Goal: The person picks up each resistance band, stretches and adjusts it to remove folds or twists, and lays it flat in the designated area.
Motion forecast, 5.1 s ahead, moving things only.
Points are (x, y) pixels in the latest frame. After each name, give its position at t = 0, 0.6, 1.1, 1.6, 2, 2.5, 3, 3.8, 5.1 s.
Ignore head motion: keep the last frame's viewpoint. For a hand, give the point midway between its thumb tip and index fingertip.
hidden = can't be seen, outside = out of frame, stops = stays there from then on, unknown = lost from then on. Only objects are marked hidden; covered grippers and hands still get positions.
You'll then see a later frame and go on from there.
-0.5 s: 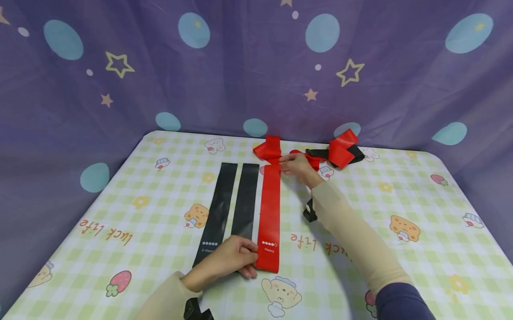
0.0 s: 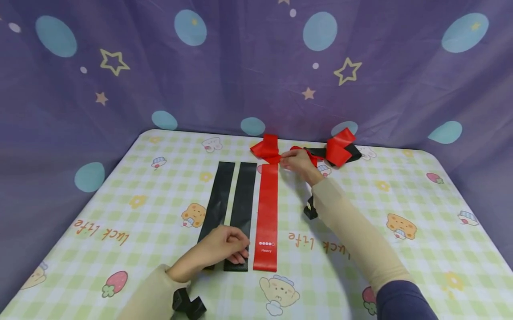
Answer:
red resistance band: (267, 148) (267, 148) (267, 148) (267, 148) (269, 148) (272, 149) (269, 146) (277, 133) (280, 145)
left hand: (244, 245) (234, 197) (241, 166) (250, 153) (257, 150) (261, 148) (265, 131) (277, 113) (269, 111)
right hand: (276, 158) (275, 155) (271, 154) (272, 155) (272, 156) (273, 157) (275, 154) (273, 139) (275, 159)

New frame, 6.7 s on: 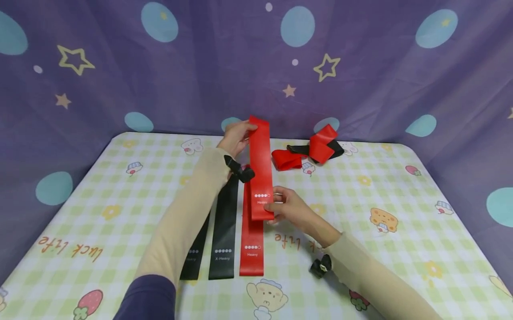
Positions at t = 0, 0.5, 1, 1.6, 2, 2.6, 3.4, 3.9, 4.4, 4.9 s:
red resistance band: (261, 168) (261, 180) (265, 194) (267, 203) (275, 207) (278, 213) (279, 215) (279, 220) stops
red resistance band: (286, 160) (286, 160) (286, 160) (286, 160) (286, 160) (286, 160) (286, 160) (286, 160) (301, 162) (304, 160)
left hand: (251, 123) (253, 132) (254, 146) (254, 158) (263, 161) (264, 162) (266, 162) (269, 162) (278, 160) (284, 155)
right hand: (258, 200) (258, 217) (262, 230) (263, 238) (270, 239) (274, 252) (288, 258) (294, 235) (298, 204) (298, 183)

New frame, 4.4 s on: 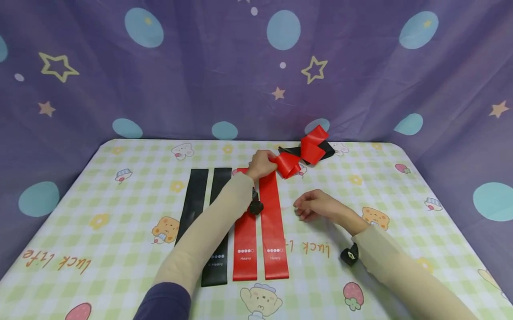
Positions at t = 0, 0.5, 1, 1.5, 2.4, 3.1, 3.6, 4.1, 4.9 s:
red resistance band: (287, 164) (289, 162) (295, 159) (292, 159) (292, 155) (297, 163) (297, 165) (302, 169) (304, 174)
left hand: (270, 162) (276, 157) (284, 152) (288, 149) (293, 142) (296, 143) (293, 145) (296, 149) (301, 171)
right hand: (290, 206) (290, 185) (291, 169) (293, 160) (299, 142) (301, 135) (296, 139) (298, 137) (304, 135)

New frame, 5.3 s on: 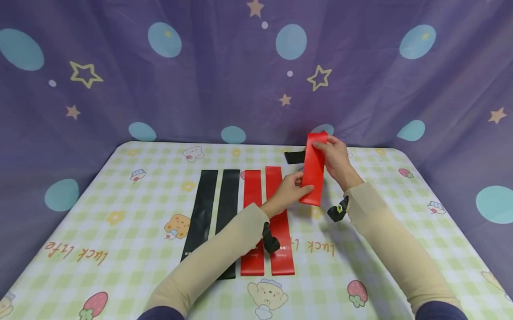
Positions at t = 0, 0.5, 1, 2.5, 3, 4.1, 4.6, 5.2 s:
red resistance band: (314, 169) (313, 174) (313, 184) (297, 182) (293, 177) (288, 179) stops
left hand: (308, 183) (305, 196) (304, 214) (256, 200) (246, 193) (232, 180) stops
right hand: (310, 140) (313, 142) (316, 143) (329, 156) (328, 159) (326, 175) (325, 182) (326, 180)

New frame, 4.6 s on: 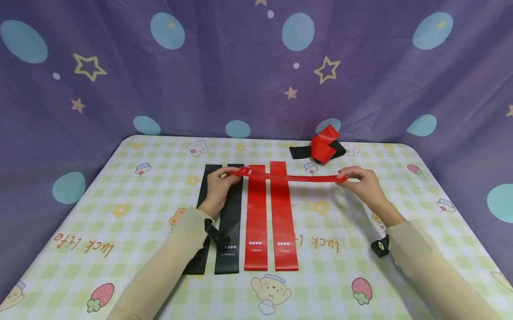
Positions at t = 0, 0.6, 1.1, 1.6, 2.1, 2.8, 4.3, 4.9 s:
red resistance band: (292, 178) (293, 179) (289, 176) (293, 177) (294, 181) (298, 186) (300, 192) (303, 206)
left hand: (233, 172) (233, 172) (230, 166) (231, 170) (233, 180) (241, 194) (273, 237) (296, 255)
right hand: (331, 179) (332, 176) (332, 172) (339, 169) (340, 169) (341, 162) (314, 145) (301, 150)

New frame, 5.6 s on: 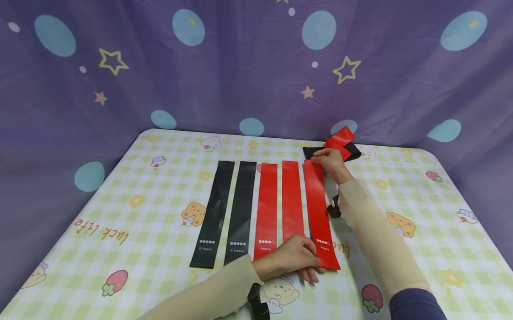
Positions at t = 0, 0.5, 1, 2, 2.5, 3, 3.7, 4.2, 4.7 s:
red resistance band: (340, 142) (340, 142) (340, 142) (338, 145) (339, 145) (338, 145) (335, 157) (331, 161) (330, 166)
left hand: (316, 261) (313, 263) (312, 262) (307, 214) (310, 200) (315, 184) (323, 168) (326, 174) (327, 188)
right hand: (307, 157) (305, 159) (319, 156) (336, 152) (335, 152) (333, 143) (329, 142) stops

